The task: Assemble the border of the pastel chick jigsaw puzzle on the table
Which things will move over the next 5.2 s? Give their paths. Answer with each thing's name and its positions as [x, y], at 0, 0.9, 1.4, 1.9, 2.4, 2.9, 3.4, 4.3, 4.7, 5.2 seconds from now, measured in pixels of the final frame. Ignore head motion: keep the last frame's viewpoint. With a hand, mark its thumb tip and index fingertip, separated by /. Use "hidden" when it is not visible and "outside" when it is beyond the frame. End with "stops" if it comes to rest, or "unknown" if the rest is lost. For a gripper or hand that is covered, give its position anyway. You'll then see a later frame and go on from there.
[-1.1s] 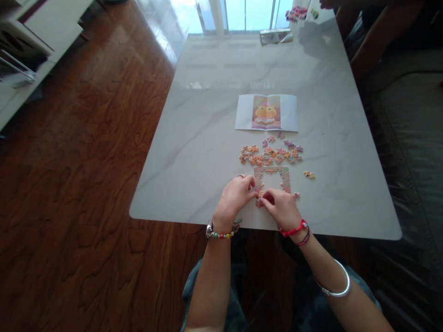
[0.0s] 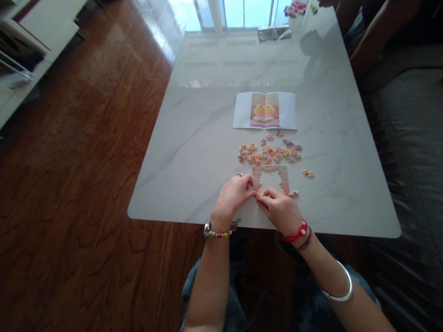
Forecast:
left hand: [254, 192]/[253, 188] [256, 195]/[254, 189] [258, 201]/[256, 192] [258, 199]/[256, 191] [257, 197]/[257, 191] [247, 191]/[253, 188] [246, 192]/[254, 188] [251, 179]/[256, 178] [257, 174]/[261, 167] [257, 187]/[258, 172]
right hand: [260, 200]/[259, 202] [261, 204]/[258, 203] [281, 182]/[275, 180] [298, 176]/[297, 168] [308, 174]/[307, 167] [306, 176]/[304, 173] [302, 175]/[300, 173] [296, 176]/[292, 178] [274, 188]/[276, 185] [257, 204]/[262, 197]

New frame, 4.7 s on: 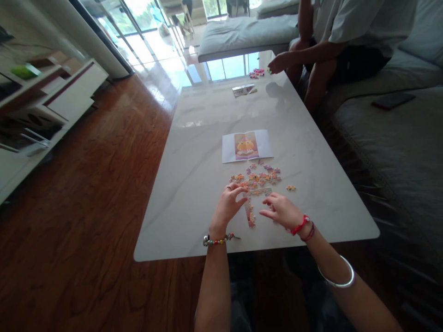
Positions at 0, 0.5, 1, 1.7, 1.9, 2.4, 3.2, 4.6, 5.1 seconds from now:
left hand: [246, 200]/[248, 193] [249, 211]/[247, 197] [249, 211]/[245, 199] [248, 211]/[244, 198] [250, 209]/[244, 198] [249, 212]/[243, 200] [249, 212]/[241, 203] [250, 212]/[245, 206] [251, 223]/[250, 208]
right hand: [262, 209]/[264, 206] [251, 227]/[254, 220] [252, 225]/[255, 219] [253, 226]/[249, 218] [254, 224]/[250, 222] [253, 228]/[249, 220] [256, 233]/[248, 221] [254, 236]/[247, 224] [274, 218]/[271, 207]

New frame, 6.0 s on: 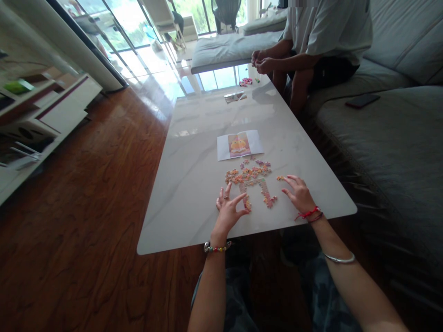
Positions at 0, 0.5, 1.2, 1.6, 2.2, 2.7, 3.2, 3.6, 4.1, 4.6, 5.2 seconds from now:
left hand: [247, 213]/[246, 196] [235, 196]/[235, 189] [236, 194]/[238, 190] [237, 194]/[238, 190] [237, 193]/[239, 190] [245, 202]/[246, 197] [244, 203]/[244, 196] stops
right hand: [282, 189]/[280, 179] [279, 199]/[277, 200] [277, 196]/[276, 197] [276, 197]/[274, 197] [273, 195]/[270, 193] [249, 215]/[248, 207] [247, 207]/[249, 207] [249, 207]/[247, 206] [248, 201]/[249, 202] [248, 217]/[245, 205] [248, 216]/[242, 206]

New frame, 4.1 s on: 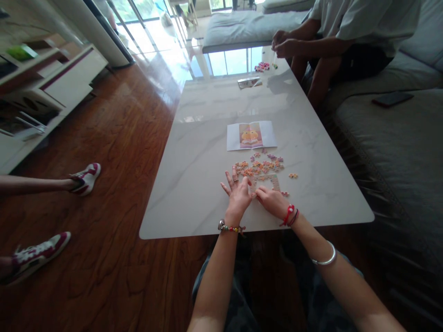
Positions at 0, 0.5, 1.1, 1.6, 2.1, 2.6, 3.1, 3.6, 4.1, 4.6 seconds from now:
left hand: [253, 194]/[250, 186] [253, 196]/[249, 187] [253, 196]/[250, 188] [252, 196]/[252, 185] [253, 200]/[253, 187] [255, 200]/[253, 187] [250, 192]/[254, 179] [238, 151]/[231, 137] [238, 154]/[229, 138] [247, 183]/[240, 167]
right hand: [257, 196]/[258, 198] [256, 213]/[254, 200] [257, 212]/[250, 201] [273, 199]/[268, 193] [297, 174]/[293, 171] [272, 192]/[267, 182] [283, 165]/[279, 159] [279, 140]/[274, 138] [275, 144]/[270, 143] [260, 198]/[260, 195]

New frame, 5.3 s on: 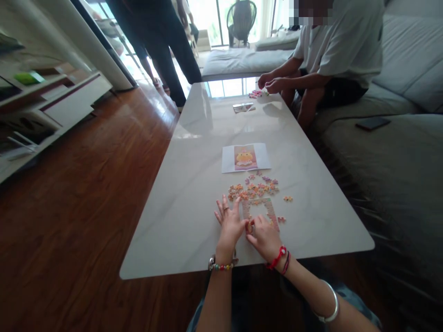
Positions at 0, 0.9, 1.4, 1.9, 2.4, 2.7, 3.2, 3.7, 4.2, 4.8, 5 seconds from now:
left hand: [245, 222]/[240, 200] [236, 184]/[229, 170] [240, 219]/[234, 202] [237, 170]/[232, 159] [235, 173]/[231, 162] [239, 195]/[235, 186] [238, 211]/[235, 201] [239, 171]/[236, 160] [241, 184]/[241, 175] [245, 219]/[247, 214] [244, 219]/[247, 214]
right hand: [250, 234]/[249, 228] [272, 175]/[269, 173] [273, 205]/[270, 206] [271, 164]/[268, 167] [270, 167]/[268, 170] [271, 187]/[269, 189] [273, 201]/[271, 203] [269, 168]/[266, 172] [270, 177]/[266, 181] [250, 236]/[252, 227] [249, 231]/[252, 228]

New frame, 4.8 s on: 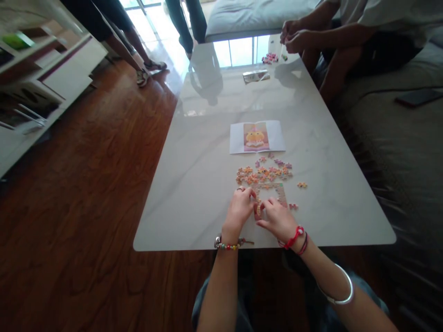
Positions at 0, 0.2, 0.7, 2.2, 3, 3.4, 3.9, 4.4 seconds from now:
purple puzzle piece: [281, 165] [281, 165] [281, 165] [288, 165] [261, 194] [253, 194] [252, 198] [252, 199]
left hand: [253, 204]/[255, 199] [253, 204]/[256, 199] [253, 204]/[256, 202] [238, 183]/[239, 180] [254, 196]/[255, 193] [253, 195]/[254, 198] [251, 197]/[253, 198] [249, 197]/[251, 198]
right hand: [258, 221]/[260, 212] [258, 215]/[261, 213] [260, 216]/[260, 213] [290, 167]/[288, 163] [263, 190]/[267, 191] [254, 194]/[254, 193] [253, 204]/[251, 196] [255, 203]/[254, 201]

